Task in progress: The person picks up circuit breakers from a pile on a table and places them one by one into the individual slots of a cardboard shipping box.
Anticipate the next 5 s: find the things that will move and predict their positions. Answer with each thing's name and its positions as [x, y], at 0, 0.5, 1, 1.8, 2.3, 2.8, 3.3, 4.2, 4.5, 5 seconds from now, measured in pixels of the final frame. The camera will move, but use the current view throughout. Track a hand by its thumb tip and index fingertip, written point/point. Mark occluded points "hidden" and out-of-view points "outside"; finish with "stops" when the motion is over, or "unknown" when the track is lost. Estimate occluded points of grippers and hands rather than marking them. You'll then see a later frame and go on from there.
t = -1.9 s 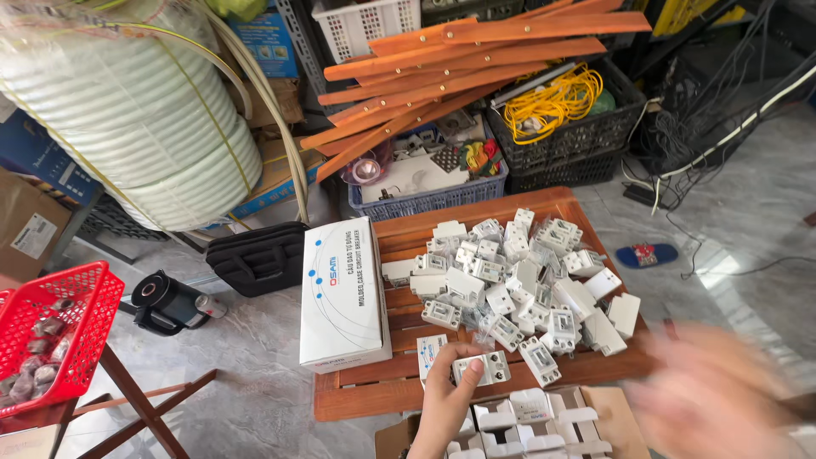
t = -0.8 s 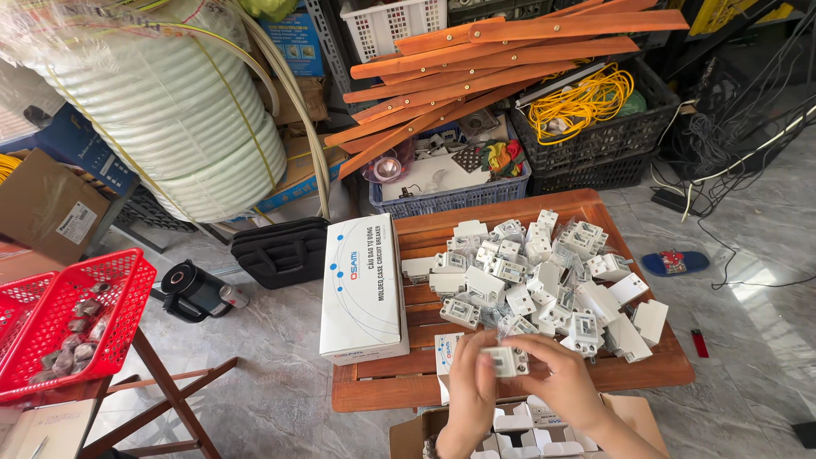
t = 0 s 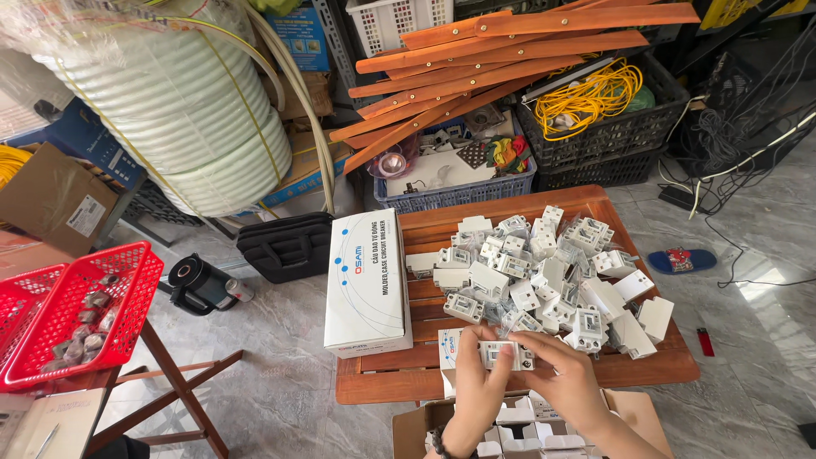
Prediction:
white circuit breaker: [506, 356] [512, 354] [515, 344] [510, 352] [515, 349] [504, 343] [518, 338] [520, 355] [483, 341] [436, 321]
small white product box: [450, 348] [450, 348] [450, 348] [450, 348] [450, 348] [450, 348] [450, 348] [450, 348] [453, 360] [456, 375]
left hand: [503, 347]/[495, 343] [487, 341]/[498, 339] [503, 366]/[495, 325] [513, 371]/[506, 335] [512, 370]/[504, 336] [494, 360]/[478, 327] [490, 360]/[486, 336] [513, 384]/[494, 332] [479, 367]/[457, 338] [438, 347]/[416, 328]
right hand: [526, 368]/[511, 338] [512, 372]/[518, 333] [526, 364]/[528, 322] [529, 367]/[525, 334] [524, 368]/[520, 333] [535, 360]/[537, 318] [538, 355]/[542, 319] [553, 354]/[537, 331] [534, 306]/[502, 301] [450, 370]/[446, 357]

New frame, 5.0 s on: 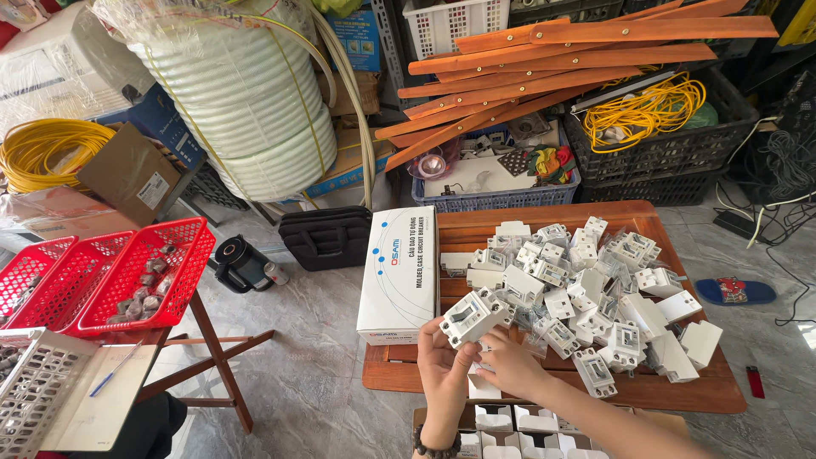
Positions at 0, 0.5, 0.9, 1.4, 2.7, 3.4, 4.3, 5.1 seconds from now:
white circuit breaker: [472, 317] [480, 308] [481, 316] [502, 341] [477, 366] [476, 367] hidden hidden
small clear bag of screws: hidden hidden hidden hidden hidden hidden [560, 362] [551, 340]
left hand: [472, 343]/[450, 322] [465, 322]/[461, 311] [465, 327]/[465, 325] [487, 340]/[479, 337] [472, 382]/[468, 357] [484, 389]/[484, 363] [553, 384]/[551, 339] [544, 348]/[538, 340]
right hand: [477, 372]/[475, 358] [484, 382]/[468, 362] [489, 365]/[482, 362] [510, 362]/[501, 369] [491, 386]/[494, 364] [499, 374]/[500, 348] [553, 377]/[556, 373] [553, 356]/[535, 340]

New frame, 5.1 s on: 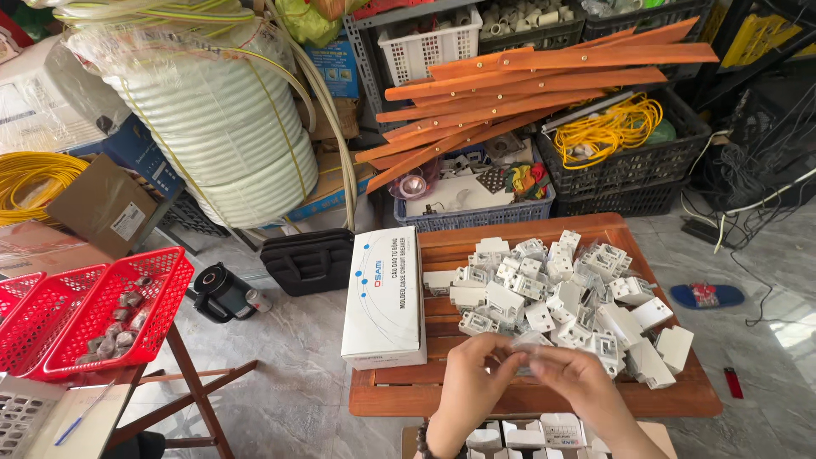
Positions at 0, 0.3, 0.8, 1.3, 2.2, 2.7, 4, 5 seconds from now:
small clear bag of screws: [529, 349] [536, 351] [539, 349] [541, 353] [535, 354] [536, 366] [472, 376] hidden
left hand: [522, 358]/[516, 350] [531, 374]/[516, 337] [534, 373]/[539, 358] [530, 367]/[532, 356] [524, 368]/[530, 353] [525, 373]/[526, 365] [467, 361]/[479, 362] [443, 410]/[452, 363]
right hand: [531, 365]/[515, 351] [557, 347]/[543, 335] [549, 359]/[539, 342] [547, 364]/[539, 352] [546, 364]/[533, 355] [544, 369]/[532, 353] [485, 395]/[481, 378] [484, 423]/[477, 364]

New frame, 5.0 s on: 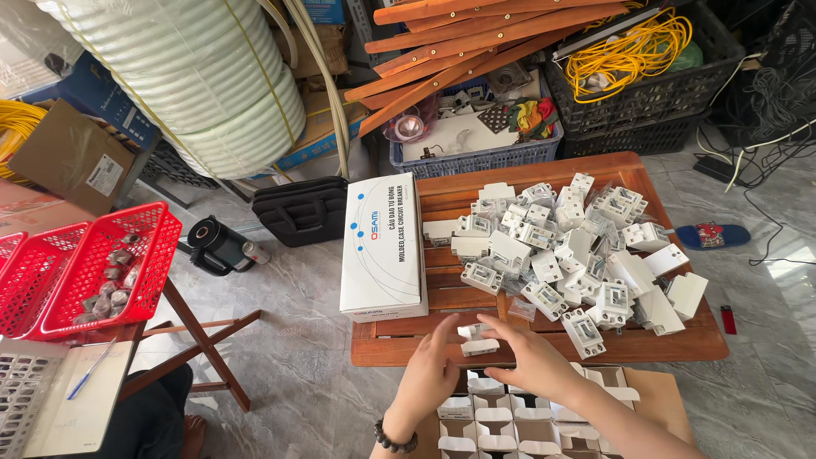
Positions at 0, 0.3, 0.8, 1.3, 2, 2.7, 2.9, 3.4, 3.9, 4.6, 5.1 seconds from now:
small white product box: [478, 339] [480, 340] [480, 342] [480, 342] [444, 385] [460, 393] [460, 395] [460, 402] stops
small white product box: [486, 382] [486, 382] [486, 382] [486, 382] [488, 391] [489, 390] [493, 392] [486, 354] [476, 326] [503, 353] [503, 353]
small clear bag of screws: [523, 309] [523, 309] [523, 309] [523, 309] [523, 309] [523, 309] [523, 309] [521, 310] [520, 312] [533, 333] [527, 315]
left hand: [446, 363]/[454, 317] [468, 357]/[467, 326] [463, 331]/[467, 330] [465, 331]/[469, 324] [436, 396]/[430, 373] [441, 388]/[467, 372] [473, 394]/[479, 386] [467, 356]/[466, 358] [477, 364]/[471, 367] [522, 336]/[524, 332] [516, 317]/[516, 313]
right hand: [487, 373]/[480, 316] [487, 358]/[478, 314] [484, 328]/[479, 326] [482, 326]/[482, 327] [485, 402]/[482, 386] [502, 402]/[492, 381] [501, 405]/[501, 385] [509, 362]/[498, 345] [520, 349]/[520, 341] [553, 344]/[535, 340] [529, 326]/[505, 305]

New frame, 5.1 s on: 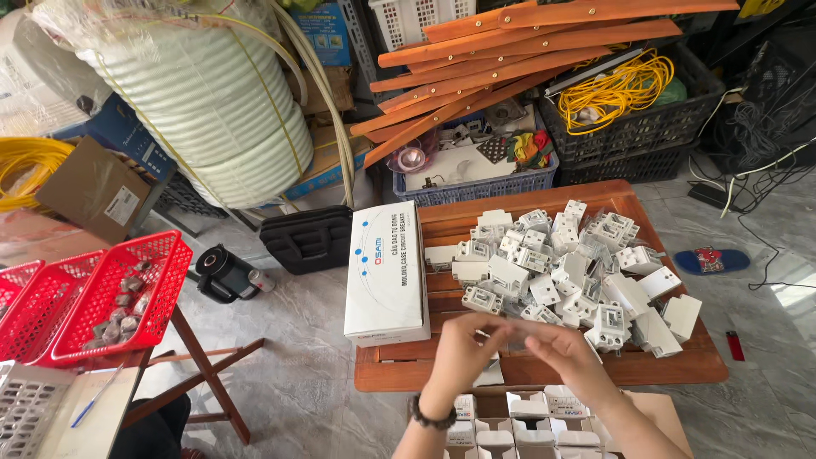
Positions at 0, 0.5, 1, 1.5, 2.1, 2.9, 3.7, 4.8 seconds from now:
small white product box: [488, 363] [488, 363] [488, 363] [488, 363] [488, 363] [488, 363] [488, 363] [481, 339]
small clear bag of screws: [525, 331] [539, 323] [540, 321] [534, 328] [534, 322] [530, 330] [527, 327] [484, 316]
left hand: [513, 333]/[514, 329] [522, 354]/[519, 333] [513, 338]/[528, 335] [521, 339]/[524, 332] [525, 343]/[523, 326] [514, 341]/[511, 344] [517, 350]/[525, 339] [480, 331]/[476, 324]
right hand: [526, 342]/[503, 322] [543, 330]/[526, 327] [543, 331]/[522, 329] [540, 336]/[528, 326] [536, 341]/[528, 332] [531, 346]/[520, 335] [530, 347]/[526, 337] [479, 366]/[493, 358]

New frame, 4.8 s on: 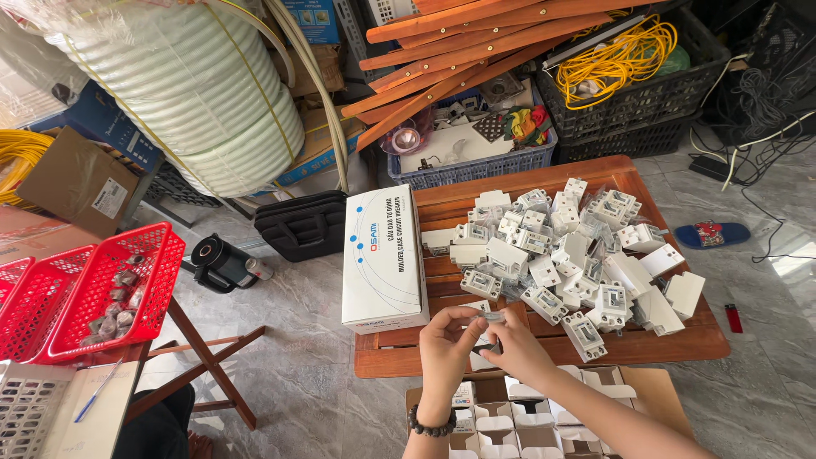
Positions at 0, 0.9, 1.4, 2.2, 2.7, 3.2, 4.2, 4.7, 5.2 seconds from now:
small white product box: [485, 335] [508, 337] [504, 327] [528, 359] stops
small clear bag of screws: [490, 319] [465, 317] stops
white circuit breaker: [481, 284] [481, 284] [482, 284] [509, 282] [545, 323] [534, 333] [530, 331] [534, 331] [538, 326]
left hand: [483, 322]/[478, 315] [456, 308]/[466, 309] [456, 288]/[467, 265] [504, 304]/[483, 272] [546, 337]/[525, 292] [508, 318]/[522, 301] [534, 321]/[515, 311] [491, 313]/[525, 310] [504, 309]/[526, 308]
right hand: [482, 354]/[496, 346] [537, 336]/[527, 332] [517, 346]/[515, 332] [532, 320]/[546, 256] [535, 339]/[538, 294] [533, 346]/[536, 304] [532, 342]/[536, 308] stops

